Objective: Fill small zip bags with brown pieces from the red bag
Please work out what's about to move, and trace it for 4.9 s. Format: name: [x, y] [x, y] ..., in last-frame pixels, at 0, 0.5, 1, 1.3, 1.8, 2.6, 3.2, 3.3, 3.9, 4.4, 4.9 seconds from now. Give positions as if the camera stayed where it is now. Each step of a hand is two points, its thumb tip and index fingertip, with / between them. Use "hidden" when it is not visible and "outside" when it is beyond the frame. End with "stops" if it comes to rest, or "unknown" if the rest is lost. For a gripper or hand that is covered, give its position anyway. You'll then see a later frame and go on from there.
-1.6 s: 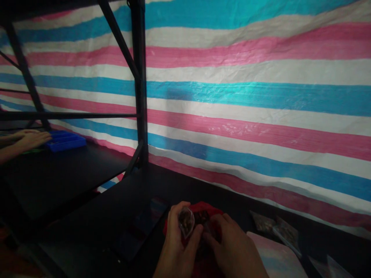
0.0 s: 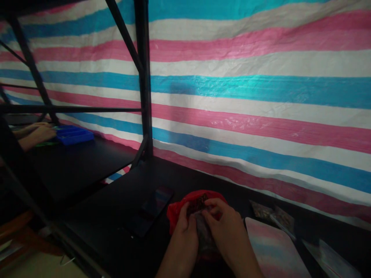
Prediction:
small clear zip bag of brown pieces: [202, 232] [205, 229] [201, 213] [209, 213] [271, 238] [275, 248] [275, 248] [275, 248] [275, 248] [267, 236] [205, 219]
left hand: [192, 210]/[192, 204] [191, 208]/[190, 202] [192, 204]/[193, 197] [200, 205]/[204, 198] [211, 216]/[213, 210] [216, 212]/[217, 211] [188, 207]/[190, 206] [184, 206]/[187, 205] [182, 204]/[184, 205] [228, 227]/[228, 212] [202, 210]/[204, 209]
right hand: [207, 210]/[202, 204] [207, 207]/[203, 202] [208, 205]/[207, 204] [218, 204]/[216, 205] [282, 219]/[277, 225] [325, 233]/[309, 230] [299, 224]/[290, 227] [300, 224]/[291, 227] [293, 229]/[286, 224] [279, 214]/[278, 210] [210, 198]/[207, 196]

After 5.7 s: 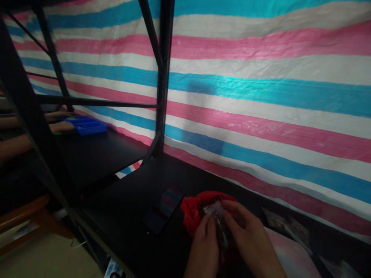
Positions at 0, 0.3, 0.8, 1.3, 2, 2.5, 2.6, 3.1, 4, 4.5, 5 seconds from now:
small clear zip bag of brown pieces: [217, 224] [232, 223] [292, 263] [292, 265] [292, 265] [243, 248] [228, 238] [194, 220] [193, 213] [204, 220] [204, 220]
left hand: [214, 213]/[217, 213] [220, 216]/[224, 206] [229, 217]/[231, 214] [220, 216]/[221, 212] [212, 210]/[211, 207] [266, 253]/[237, 217] [244, 231]/[224, 208] [200, 216]/[197, 210] [209, 209]/[202, 204] [212, 210]/[212, 204] [214, 212]/[215, 206]
right hand: [223, 209]/[218, 204] [244, 208]/[238, 202] [317, 248]/[304, 242] [351, 252]/[333, 250] [320, 243]/[310, 249] [271, 237]/[266, 248] [249, 230]/[241, 234] [230, 221]/[214, 208] [225, 217]/[216, 203] [229, 222]/[213, 210] [229, 213]/[214, 201]

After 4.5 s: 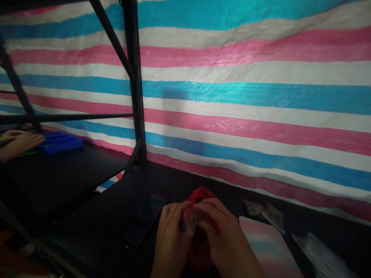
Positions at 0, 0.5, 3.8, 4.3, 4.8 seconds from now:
small clear zip bag of brown pieces: [187, 223] [187, 222] [257, 252] [211, 226] [209, 232]
right hand: [204, 220]/[188, 211] [204, 211]/[189, 202] [260, 225]/[257, 231] [210, 206]/[207, 203] [202, 211]/[199, 218]

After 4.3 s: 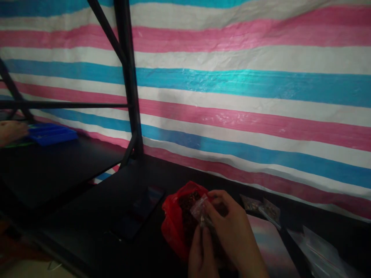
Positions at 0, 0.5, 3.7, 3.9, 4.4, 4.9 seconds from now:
small clear zip bag of brown pieces: [206, 220] [203, 226] [259, 244] [239, 238] [228, 232] [224, 233]
left hand: [209, 227]/[207, 219] [198, 228]/[198, 221] [228, 229]/[222, 218] [244, 230]/[235, 218] [237, 218]/[234, 220] [227, 217]/[230, 223]
right hand: [204, 201]/[201, 198] [196, 206]/[193, 212] [274, 217]/[271, 226] [256, 213]/[252, 224] [241, 211]/[244, 210] [233, 212]/[235, 201]

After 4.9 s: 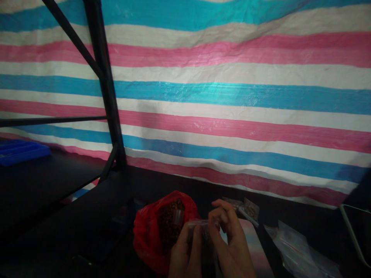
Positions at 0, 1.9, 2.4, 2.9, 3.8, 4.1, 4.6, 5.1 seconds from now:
small clear zip bag of brown pieces: [203, 239] [214, 204] stops
small clear plastic scoop cup: [178, 216] [178, 216] [178, 216] [178, 216] [174, 221] [186, 224] [192, 231] [179, 227]
small clear zip bag: hidden [283, 247] [208, 252] [189, 250] [160, 246] [160, 251] [155, 252] [149, 246]
left hand: [201, 223]/[208, 228] [178, 237]/[183, 224] [212, 253]/[210, 228] unknown
right hand: [207, 216]/[211, 205] [287, 232]/[282, 232] [213, 239]/[206, 218] [195, 223]/[189, 222] [180, 214]/[173, 211] [185, 222]/[180, 214] [203, 234]/[187, 225] [186, 235]/[173, 221]

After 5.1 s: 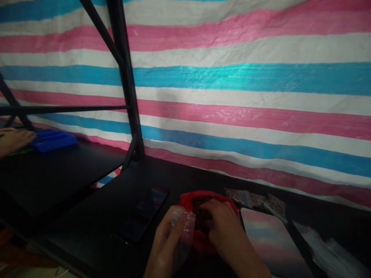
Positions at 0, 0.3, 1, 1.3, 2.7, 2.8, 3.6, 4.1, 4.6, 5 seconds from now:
small clear plastic scoop cup: [204, 216] [203, 211] [201, 217] [211, 204] [204, 211] [204, 208] [198, 197] [204, 202] [215, 205] [212, 207]
small clear zip bag: [183, 232] [182, 223] [198, 227] [197, 221] [176, 212] [175, 211] [191, 211] [187, 209] [185, 214] [180, 208]
left hand: [186, 211]/[190, 219] [191, 216]/[188, 212] [201, 226]/[196, 208] [198, 218]/[191, 203] [183, 195]/[185, 200] [185, 196]/[184, 199] [192, 216]/[191, 197] [189, 210]/[186, 195] [197, 205]/[194, 200] [197, 200]/[196, 197]
right hand: [213, 224]/[197, 210] [206, 217]/[196, 202] [217, 228]/[188, 212] [221, 211]/[198, 200] [210, 214]/[197, 202] [208, 213]/[197, 201] [207, 202]/[189, 194] [211, 208]/[199, 197] [226, 207]/[214, 196] [222, 212]/[208, 201]

